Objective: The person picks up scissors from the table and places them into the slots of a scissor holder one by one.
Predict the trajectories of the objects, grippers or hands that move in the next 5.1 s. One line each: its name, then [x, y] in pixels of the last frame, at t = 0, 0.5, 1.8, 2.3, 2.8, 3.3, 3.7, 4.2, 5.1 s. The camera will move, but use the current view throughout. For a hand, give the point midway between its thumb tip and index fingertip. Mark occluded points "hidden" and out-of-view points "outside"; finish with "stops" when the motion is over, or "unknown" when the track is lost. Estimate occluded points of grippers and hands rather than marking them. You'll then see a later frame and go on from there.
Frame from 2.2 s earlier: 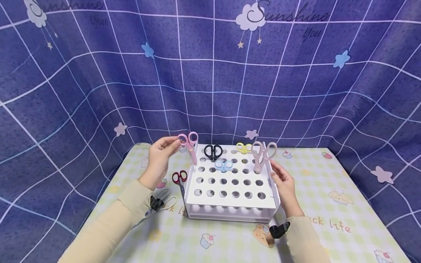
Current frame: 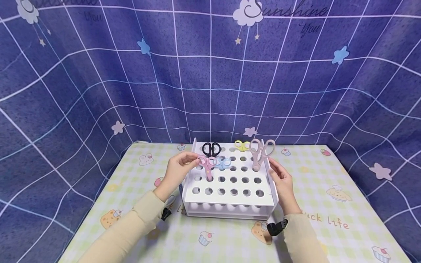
small pink scissors: [208, 167] [208, 168] [210, 173] stops
left hand: [195, 159] [195, 162] [199, 167] [199, 168] [199, 170] [197, 172] [197, 172] [197, 172] [190, 166]

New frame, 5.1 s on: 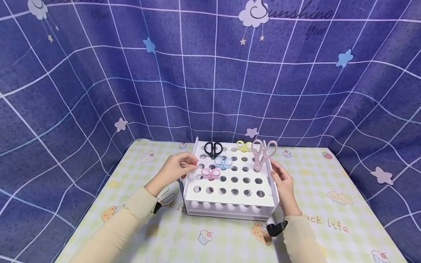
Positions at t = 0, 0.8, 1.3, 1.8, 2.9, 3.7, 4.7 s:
left hand: [192, 164] [177, 166] [169, 177] [167, 183] [169, 173] stops

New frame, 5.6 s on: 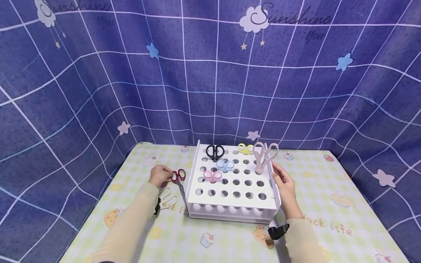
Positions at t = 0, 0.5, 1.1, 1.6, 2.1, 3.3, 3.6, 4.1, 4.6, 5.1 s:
red-handled scissors: [180, 185] [178, 178] [179, 169] [179, 161] [180, 152] [187, 134] [195, 135] [214, 145] [227, 153] [236, 159]
left hand: [168, 174] [165, 166] [165, 154] [165, 146] [165, 137] [172, 119] [179, 122] [199, 131] [212, 138] [221, 144]

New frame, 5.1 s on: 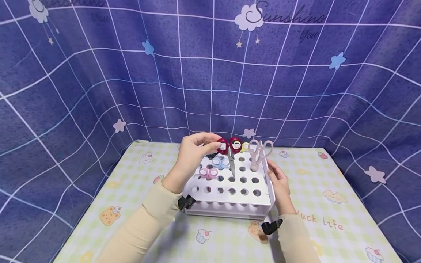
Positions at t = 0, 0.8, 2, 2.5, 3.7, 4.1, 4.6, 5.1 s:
red-handled scissors: [231, 156] [243, 169] [247, 181] [247, 184] stops
left hand: [216, 141] [230, 154] [237, 169] [239, 173] [238, 178] stops

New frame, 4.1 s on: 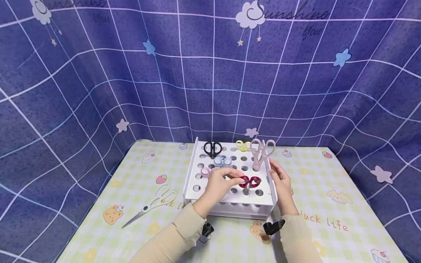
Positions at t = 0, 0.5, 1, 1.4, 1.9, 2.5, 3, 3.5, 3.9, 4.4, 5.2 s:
left hand: [240, 178] [239, 177] [239, 176] [238, 175] [235, 172] [236, 172] [233, 174] [220, 178] [208, 176] [188, 174] [175, 175]

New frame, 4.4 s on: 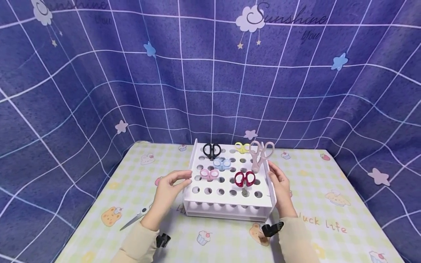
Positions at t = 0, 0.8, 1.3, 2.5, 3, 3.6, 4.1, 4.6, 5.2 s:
large white-handled scissors: [144, 210] [144, 210] [144, 210] [144, 210] [144, 210] [144, 210] [147, 210] [151, 205] [161, 190]
left hand: [187, 175] [174, 177] [165, 176] [157, 184] [155, 188] [153, 189] [152, 188] [152, 180] [156, 164]

